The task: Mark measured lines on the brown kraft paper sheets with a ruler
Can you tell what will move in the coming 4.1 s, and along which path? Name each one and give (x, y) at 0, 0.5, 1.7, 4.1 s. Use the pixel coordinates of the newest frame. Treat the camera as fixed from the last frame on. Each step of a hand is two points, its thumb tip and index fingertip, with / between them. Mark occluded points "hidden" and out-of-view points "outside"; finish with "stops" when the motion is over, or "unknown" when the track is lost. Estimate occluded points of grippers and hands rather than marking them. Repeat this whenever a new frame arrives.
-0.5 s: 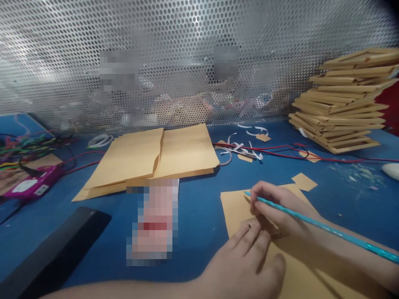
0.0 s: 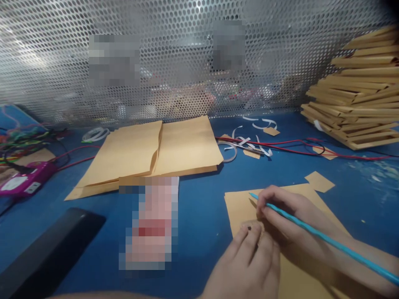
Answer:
turquoise pencil: (321, 236) hidden (318, 252) outside
clear plastic ruler: (269, 233) (267, 232) (291, 243) (305, 256)
left hand: (269, 267)/(277, 239) (270, 269)/(275, 240) (294, 298)/(298, 271) outside/(300, 269)

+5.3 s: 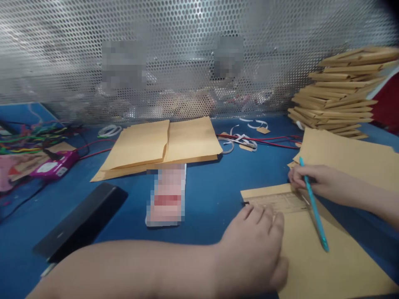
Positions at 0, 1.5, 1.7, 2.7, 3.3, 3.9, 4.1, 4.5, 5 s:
turquoise pencil: (313, 204) hidden (292, 209) (297, 210) (298, 211) (298, 211) (298, 211) (301, 210) (313, 185)
clear plastic ruler: (277, 204) (265, 204) (266, 202) (267, 200) (268, 200) (268, 200) (268, 200) (269, 199) (275, 197)
left hand: (290, 255)/(281, 216) (284, 241)/(290, 229) (285, 237)/(292, 231) (283, 243)/(291, 230) (282, 242)/(288, 227) (282, 246)/(291, 230) (282, 248)/(292, 230) (284, 255)/(292, 228) (285, 261)/(292, 227)

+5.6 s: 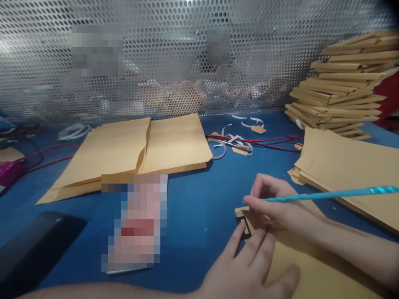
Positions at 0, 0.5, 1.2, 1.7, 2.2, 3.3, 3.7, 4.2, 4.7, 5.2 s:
turquoise pencil: (324, 195) (313, 193) (307, 191) (307, 190) (307, 190) (308, 184) (308, 185) (315, 184) (310, 181) (309, 180)
left hand: (289, 284)/(300, 262) (287, 282)/(299, 262) (287, 286)/(302, 263) (286, 287)/(302, 263) (286, 290)/(301, 263) stops
right hand: (242, 196)/(259, 201) (241, 198)/(260, 206) (239, 200)/(259, 207) (239, 200)/(259, 208) (239, 200)/(259, 208) (244, 199)/(261, 205) (244, 200)/(261, 205) (248, 197)/(266, 204) (251, 197)/(267, 202) (252, 198)/(267, 204)

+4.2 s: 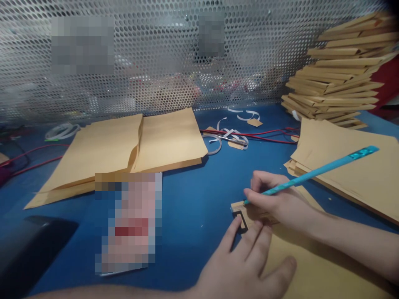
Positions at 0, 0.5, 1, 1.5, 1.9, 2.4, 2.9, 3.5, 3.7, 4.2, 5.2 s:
turquoise pencil: (310, 175) (306, 173) (305, 172) (310, 169) (309, 170) (308, 170) (319, 172) hidden hidden hidden (231, 200)
metal craft knife: (227, 137) (227, 137) (227, 137) (227, 137) (227, 137) (227, 137) (227, 137) (227, 137) (227, 137) (227, 137) (218, 134)
left hand: (284, 285)/(296, 257) (284, 284)/(297, 257) (284, 283)/(297, 256) (284, 287)/(296, 256) (283, 287)/(294, 256) (283, 288)/(296, 256) (283, 292)/(293, 256) outside/(299, 272) outside/(295, 277) outside outside
right hand: (244, 191)/(262, 198) (247, 191)/(263, 196) (248, 192)/(263, 198) (251, 188)/(268, 193) (252, 190)/(269, 194) (253, 190)/(268, 194) (252, 183)/(268, 190) (271, 165)/(257, 175) (277, 192)/(270, 200) (298, 200)/(290, 194) (223, 145)/(222, 137)

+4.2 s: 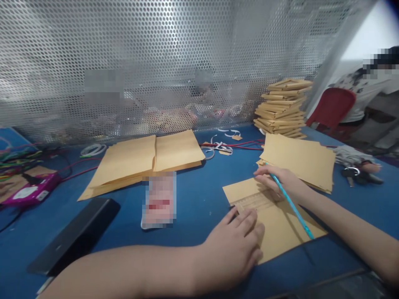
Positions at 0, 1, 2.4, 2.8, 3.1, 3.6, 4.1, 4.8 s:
turquoise pencil: (292, 205) (218, 163) stops
clear plastic ruler: (257, 202) (244, 194) (244, 194) (245, 189) (246, 189) (231, 208) (236, 209) (241, 205)
metal craft knife: (218, 147) (212, 146) (284, 214) (338, 225) (291, 227) (275, 223) stops
left hand: (266, 252)/(265, 228) (261, 253)/(266, 237) (259, 266)/(257, 246) (237, 209)/(236, 208) (230, 219)/(237, 199) (242, 250)/(238, 236) (232, 232)/(222, 224) (257, 235)/(246, 264)
right hand: (258, 176)/(256, 176) (215, 152)/(215, 147) (287, 208)/(275, 200) (348, 242)/(317, 220) (276, 226)/(277, 218) (262, 226)/(262, 214) stops

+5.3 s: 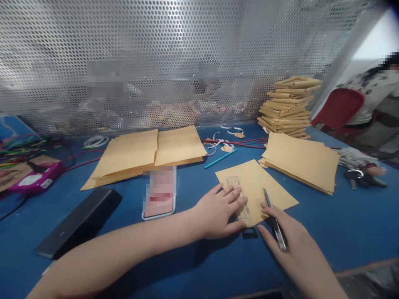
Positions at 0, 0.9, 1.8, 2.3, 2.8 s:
clear plastic ruler: (241, 206) (230, 217) stops
metal craft knife: (275, 219) (276, 221) (291, 242) (277, 250) (272, 251)
left hand: (248, 228)/(247, 200) (242, 241)/(230, 202) (248, 255)/(228, 202) (253, 255)/(228, 203) (249, 257)/(228, 202)
right hand: (261, 224)/(261, 211) (263, 226)/(262, 211) (275, 231)/(266, 225) (269, 245)/(257, 228) (269, 247)/(255, 236)

